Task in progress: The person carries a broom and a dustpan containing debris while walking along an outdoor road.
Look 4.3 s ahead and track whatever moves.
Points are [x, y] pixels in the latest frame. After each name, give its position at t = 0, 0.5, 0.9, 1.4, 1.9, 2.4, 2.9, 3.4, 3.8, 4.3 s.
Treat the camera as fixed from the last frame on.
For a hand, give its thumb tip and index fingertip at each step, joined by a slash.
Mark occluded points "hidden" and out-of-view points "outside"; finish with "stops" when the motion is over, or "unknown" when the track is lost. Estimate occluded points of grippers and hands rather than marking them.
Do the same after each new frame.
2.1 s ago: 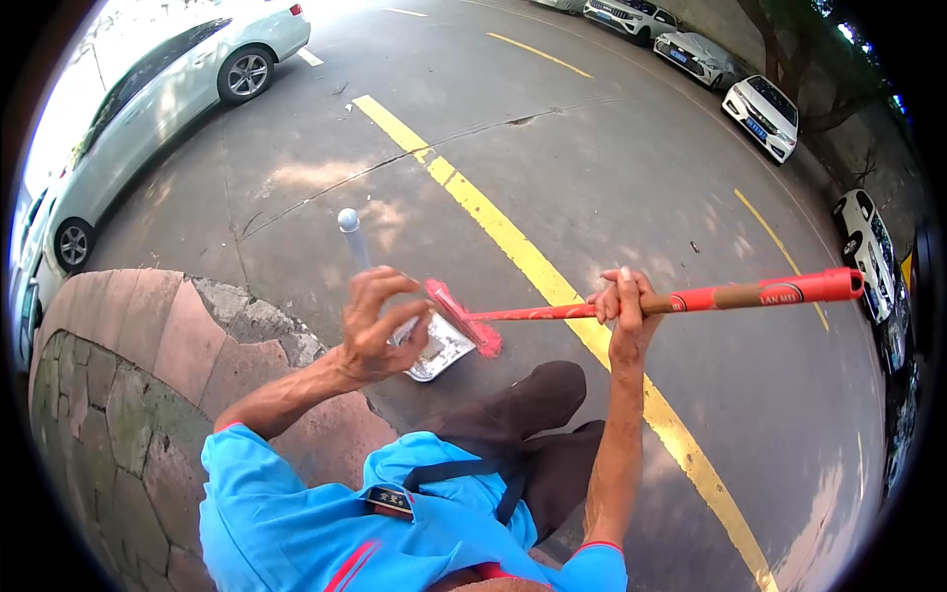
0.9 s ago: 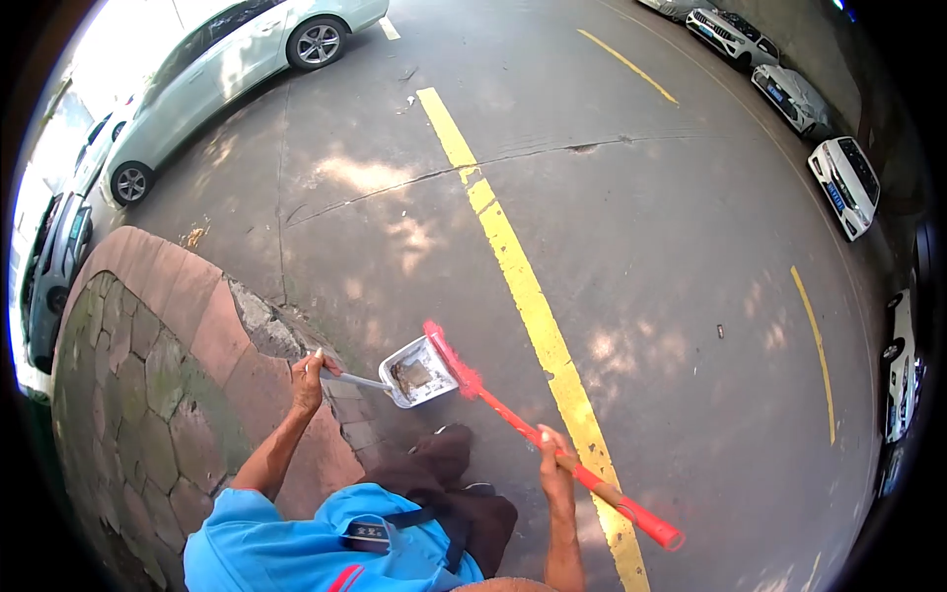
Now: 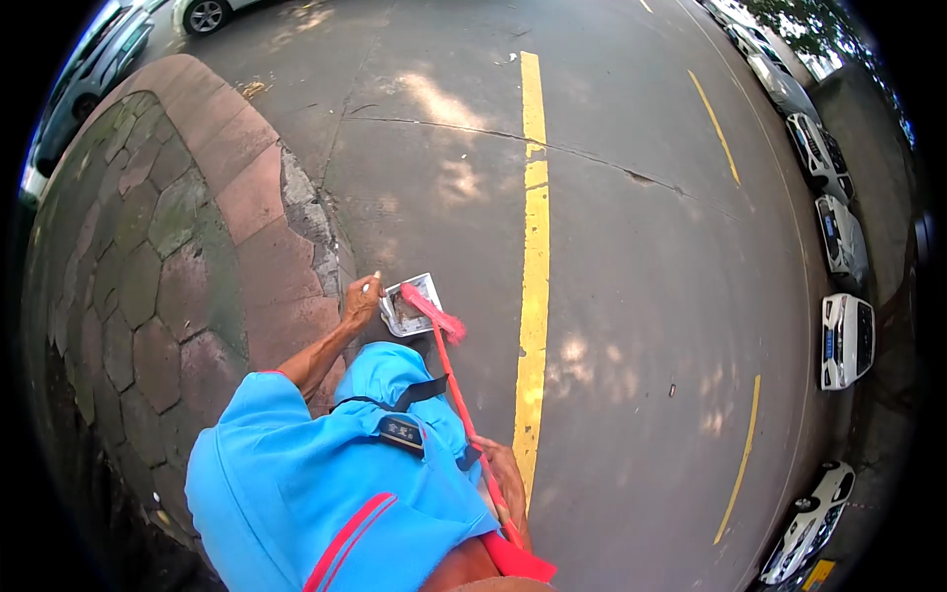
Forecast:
red broom: [457, 397] [461, 345] [473, 275] [501, 258] [513, 170] [484, 230] [487, 193] [478, 223] [449, 193] [467, 238]
white long-handled dustpan: [410, 308] [389, 279] [388, 241] [410, 218] [414, 207] [404, 200] [399, 203] [393, 202] [389, 204] [380, 204]
left hand: [376, 276]/[381, 293] [354, 263]/[364, 279] [352, 240]/[363, 253] [368, 224]/[378, 236] [379, 220]/[387, 233] [384, 208]/[393, 219] [389, 211]/[399, 225] [391, 205]/[401, 221] [389, 205]/[400, 219] [386, 198]/[396, 211]
right hand: [478, 447]/[471, 434] [474, 404]/[482, 391] [482, 317]/[486, 305] [564, 298]/[551, 284] [524, 197]/[521, 189] [543, 266]/[530, 253] [511, 223]/[508, 209] [541, 242]/[529, 239] [474, 220]/[467, 207] [560, 279]/[543, 265]

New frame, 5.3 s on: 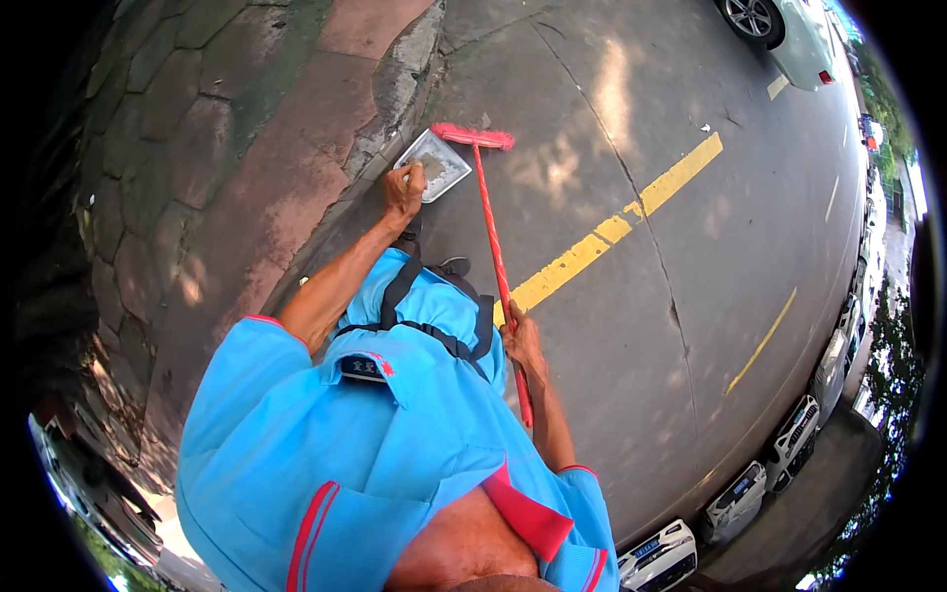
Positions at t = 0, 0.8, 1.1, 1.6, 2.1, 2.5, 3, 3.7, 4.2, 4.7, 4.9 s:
red broom: [496, 252] [503, 172] [489, 250] [505, 212] [486, 263] [516, 203] [492, 258] [509, 222] [491, 262] [538, 203] [537, 203]
white long-handled dustpan: [431, 167] [426, 157] [420, 153] [425, 158] [423, 156] [448, 164] [454, 167] [458, 163] [454, 167] [458, 161] [463, 154]
left hand: [418, 167]/[422, 185] [423, 159]/[426, 180] [429, 163]/[430, 179] [427, 168]/[428, 186] [430, 164]/[431, 183] [427, 163]/[424, 186] [430, 164]/[424, 187] [432, 167]/[427, 187] [422, 166]/[418, 188] [428, 166]/[427, 183] [436, 161]/[434, 178]
right hand: [506, 328]/[509, 303] [505, 223]/[508, 207] [513, 346]/[515, 316] [505, 272]/[516, 250] [508, 352]/[512, 322] [506, 246]/[515, 227] [500, 329]/[504, 301] [499, 259]/[508, 238] [492, 321]/[499, 293] [522, 249]/[528, 230] [526, 251]/[529, 232]

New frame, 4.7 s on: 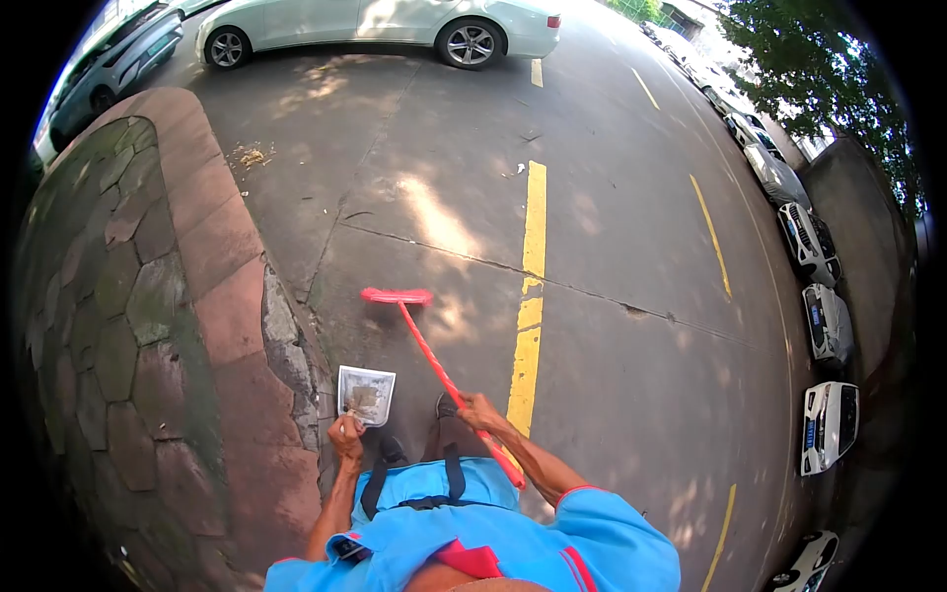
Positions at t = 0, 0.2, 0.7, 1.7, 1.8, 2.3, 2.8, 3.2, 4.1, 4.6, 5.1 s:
red broom: [441, 373] [441, 373] [462, 371] [463, 341] [465, 331] [458, 343] [418, 296] [411, 305] [440, 336] [460, 340] [457, 335]
white long-handled dustpan: [364, 397] [362, 389] [368, 374] [380, 342] [382, 338] [382, 330] [374, 333] stops
left hand: [349, 416]/[358, 427] [350, 408]/[360, 419] [356, 396]/[367, 405] [372, 364]/[383, 374] [371, 361]/[384, 370] [370, 357]/[383, 367] stops
right hand: [459, 413]/[453, 396] [464, 411]/[456, 395] [519, 395]/[504, 384] [524, 369]/[509, 356] [507, 356]/[496, 341] [505, 368]/[491, 352] [443, 317]/[434, 304] [438, 324]/[433, 320] [478, 360]/[465, 346] [515, 358]/[503, 350] [494, 359]/[483, 344]

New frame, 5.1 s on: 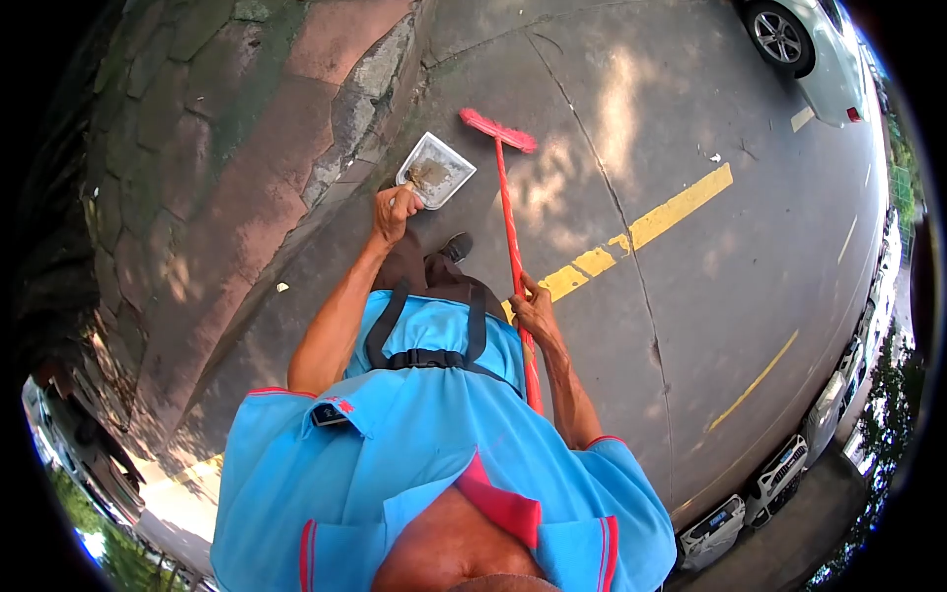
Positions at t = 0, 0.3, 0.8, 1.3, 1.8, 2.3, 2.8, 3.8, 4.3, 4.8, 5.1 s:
red broom: [512, 241] [500, 266] [569, 192] [493, 269] [507, 187] [491, 256] [491, 164] [500, 213] [493, 256] [485, 228] [483, 259]
white long-handled dustpan: [434, 172] [437, 171] [439, 171] [438, 174] [442, 178] [432, 171] [417, 172] [399, 177] stops
right hand: [514, 298]/[524, 273] [529, 336]/[531, 308] [563, 222]/[574, 209] [514, 329]/[517, 302] [504, 217]/[510, 197] [509, 312]/[511, 285] [493, 198]/[499, 179] [510, 261]/[516, 237] [518, 319]/[523, 295] [498, 279]/[503, 255] [516, 328]/[520, 301]

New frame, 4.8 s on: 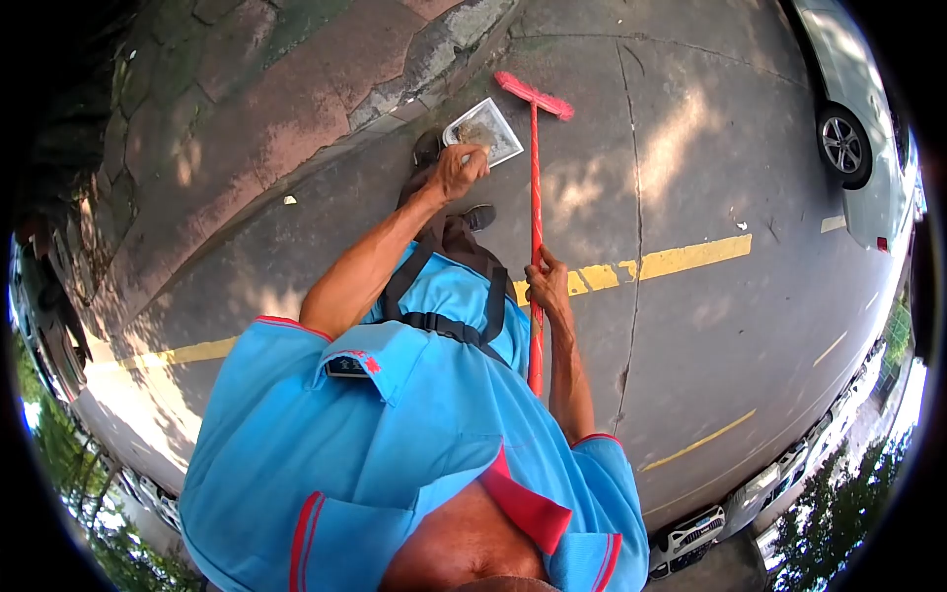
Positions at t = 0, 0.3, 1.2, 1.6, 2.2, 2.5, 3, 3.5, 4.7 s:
red broom: [536, 215] [528, 245] [538, 263] [555, 202] [508, 263] [528, 221] [494, 276] [532, 237] [520, 281]
white long-handled dustpan: [481, 136] [485, 136] [503, 149] [499, 153] [469, 150] [456, 149] [446, 156] [476, 177] [489, 178]
left hand: [485, 151]/[477, 172] [486, 150]/[479, 173] [483, 159]/[473, 165] [492, 156]/[478, 161] stops
right hand: [531, 268]/[542, 247] [539, 322]/[548, 297] [539, 324]/[549, 299] [543, 239]/[552, 220] [510, 318]/[520, 292] [512, 255]/[528, 238] [492, 326]/[505, 302] [520, 280]/[532, 259] [518, 334]/[527, 308]

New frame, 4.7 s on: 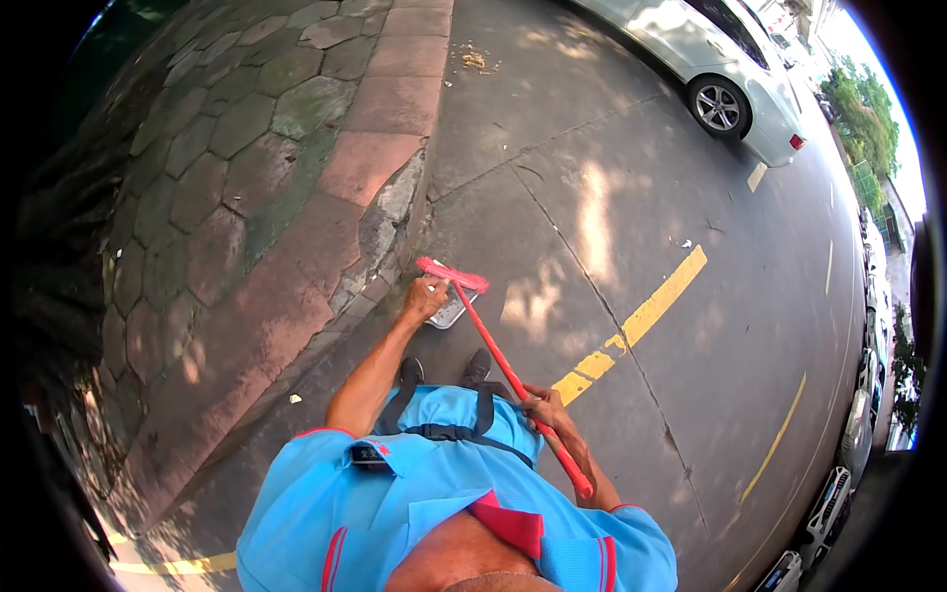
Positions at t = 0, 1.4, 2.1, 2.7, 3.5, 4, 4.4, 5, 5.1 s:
red broom: [505, 366] [521, 332] [546, 324] [539, 277] [546, 164] [574, 119] [567, 124] [563, 113] [563, 117]
white long-handled dustpan: [447, 299] [457, 290] [470, 278] [484, 195] [488, 116] [511, 91] [508, 90] stops
left hand: [448, 281]/[445, 296] [438, 285]/[438, 298] [444, 263]/[446, 280] [466, 188]/[466, 206] [474, 106]/[472, 121] [494, 79]/[493, 92] [480, 74]/[482, 89] stops
right hand: [522, 405]/[522, 386] [531, 372]/[532, 354] [576, 380]/[572, 360] [566, 330]/[564, 313] [564, 190]/[562, 189] [584, 133]/[583, 134] [589, 136]/[581, 137] [586, 126]/[579, 127] [588, 127]/[579, 130]

